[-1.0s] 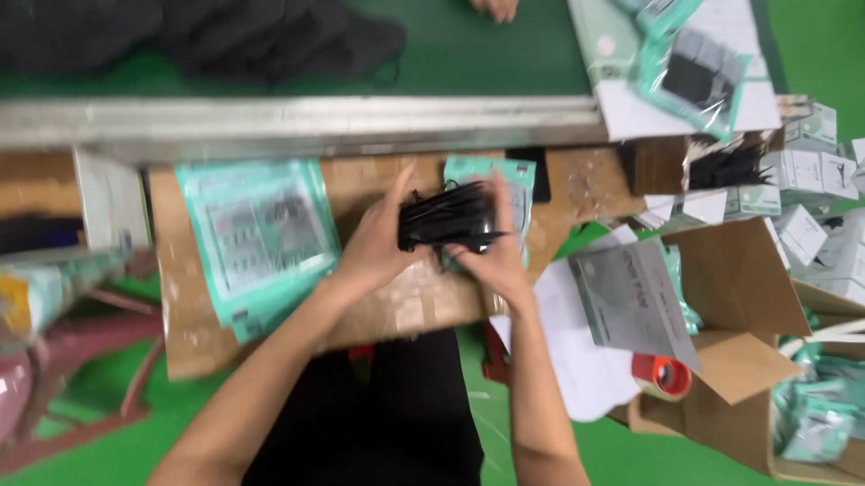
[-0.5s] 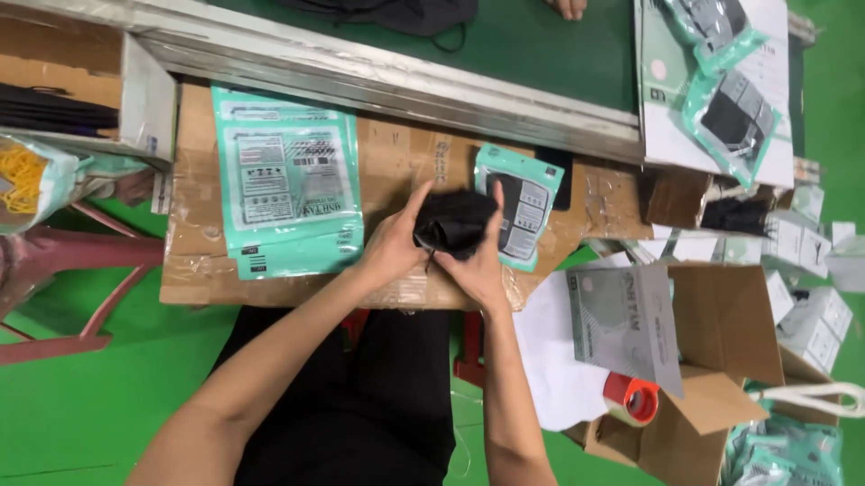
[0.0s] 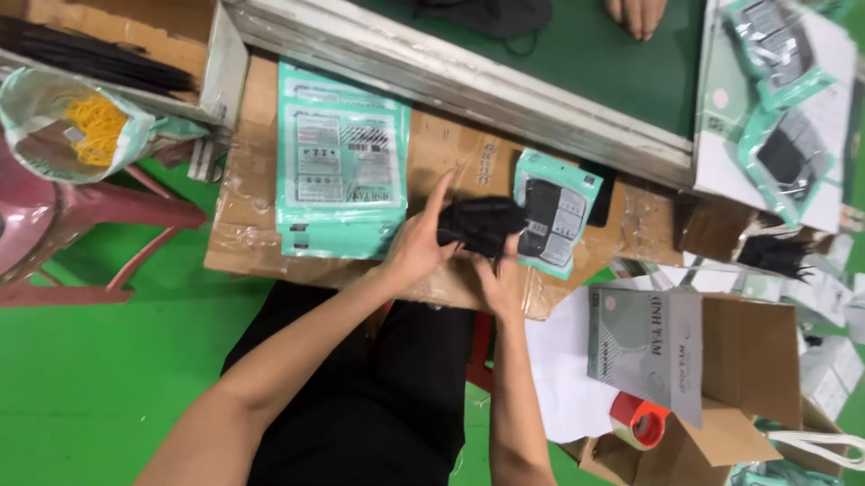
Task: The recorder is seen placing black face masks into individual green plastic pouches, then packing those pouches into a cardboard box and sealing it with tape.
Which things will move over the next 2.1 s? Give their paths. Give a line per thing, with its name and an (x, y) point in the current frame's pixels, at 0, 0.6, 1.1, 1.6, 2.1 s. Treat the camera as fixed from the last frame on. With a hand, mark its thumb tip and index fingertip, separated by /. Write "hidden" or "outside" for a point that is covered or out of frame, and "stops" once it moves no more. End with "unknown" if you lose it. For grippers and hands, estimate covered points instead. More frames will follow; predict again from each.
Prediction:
stack of black face masks: (480, 225) (434, 240) (408, 239) (457, 239) (438, 213)
green plastic pouch: (342, 170) (351, 171) (346, 174) (455, 166) (386, 146)
left hand: (463, 251)/(452, 172) (346, 232)/(355, 220) (366, 212)/(366, 205) (411, 252)/(397, 227) (428, 235)/(416, 216)
right hand: (482, 257)/(509, 222) (471, 225)/(471, 206) (429, 220)/(435, 198) (478, 227)/(487, 219) (459, 261)/(461, 247)

